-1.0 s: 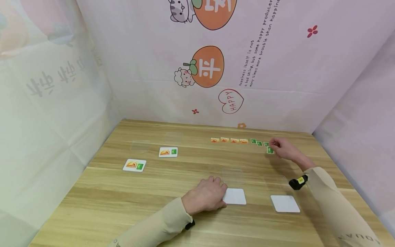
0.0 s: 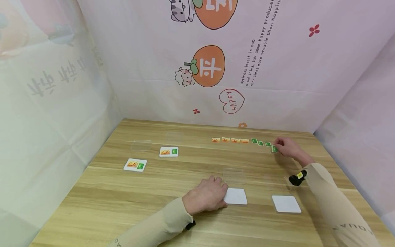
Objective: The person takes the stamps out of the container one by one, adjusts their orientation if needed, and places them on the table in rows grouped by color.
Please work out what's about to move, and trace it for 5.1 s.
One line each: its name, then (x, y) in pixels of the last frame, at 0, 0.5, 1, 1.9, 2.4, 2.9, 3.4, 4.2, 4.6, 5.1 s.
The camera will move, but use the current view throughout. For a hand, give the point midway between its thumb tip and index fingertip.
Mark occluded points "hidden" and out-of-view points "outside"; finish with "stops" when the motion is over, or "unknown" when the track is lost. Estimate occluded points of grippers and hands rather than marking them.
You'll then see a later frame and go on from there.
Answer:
left hand: (228, 198) (228, 198) (228, 199) (228, 199) (228, 198) (228, 198) (228, 198) (227, 196) (227, 190) (217, 183)
right hand: (279, 146) (280, 145) (280, 145) (279, 144) (279, 144) (280, 143) (279, 143) (275, 143) (270, 142) (266, 142)

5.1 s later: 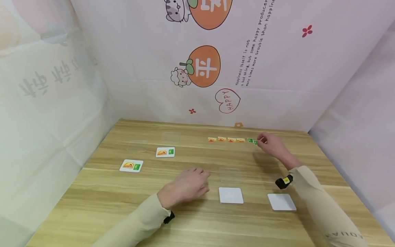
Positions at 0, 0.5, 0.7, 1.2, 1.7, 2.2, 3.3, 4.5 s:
left hand: (213, 183) (203, 174) (198, 167) (191, 160) (184, 154) (177, 150) (169, 146) (167, 150)
right hand: (262, 141) (253, 141) (250, 143) (240, 147) (228, 149) (214, 149) (195, 148) (185, 150)

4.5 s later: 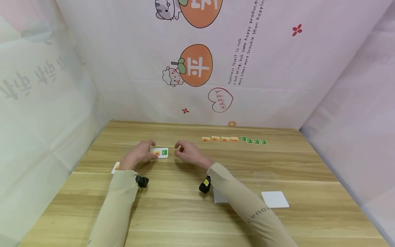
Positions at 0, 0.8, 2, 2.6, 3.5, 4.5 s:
right hand: (178, 150) (169, 151) (163, 153) (163, 153) (163, 153) (165, 151)

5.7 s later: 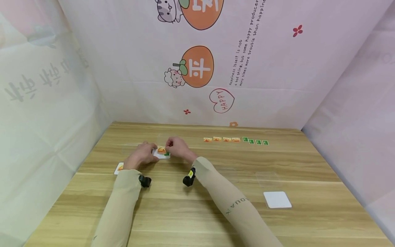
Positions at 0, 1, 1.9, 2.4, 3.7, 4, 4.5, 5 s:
orange stamp: (162, 150) (165, 148) (173, 144) (179, 141) (184, 139) (186, 139) (190, 139) (193, 137)
right hand: (171, 149) (175, 147) (181, 143) (185, 140) (192, 137) (194, 137) (198, 136) (200, 135)

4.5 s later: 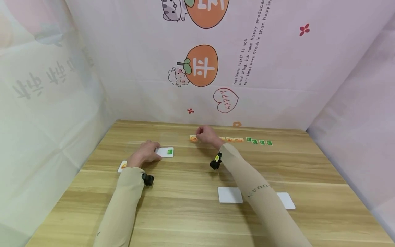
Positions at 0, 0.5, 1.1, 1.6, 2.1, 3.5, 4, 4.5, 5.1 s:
orange stamp: (193, 138) (196, 137) (198, 137) (200, 137) stops
right hand: (201, 136) (203, 135) (206, 135) (208, 135) (209, 136) (210, 136) (206, 138) (201, 139) (197, 140)

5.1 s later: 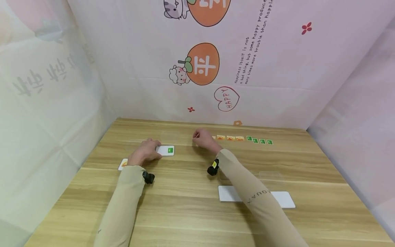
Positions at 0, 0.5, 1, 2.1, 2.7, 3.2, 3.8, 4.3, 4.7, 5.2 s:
right hand: (197, 139) (193, 141) (188, 142) (181, 144) (178, 145) (176, 147) stops

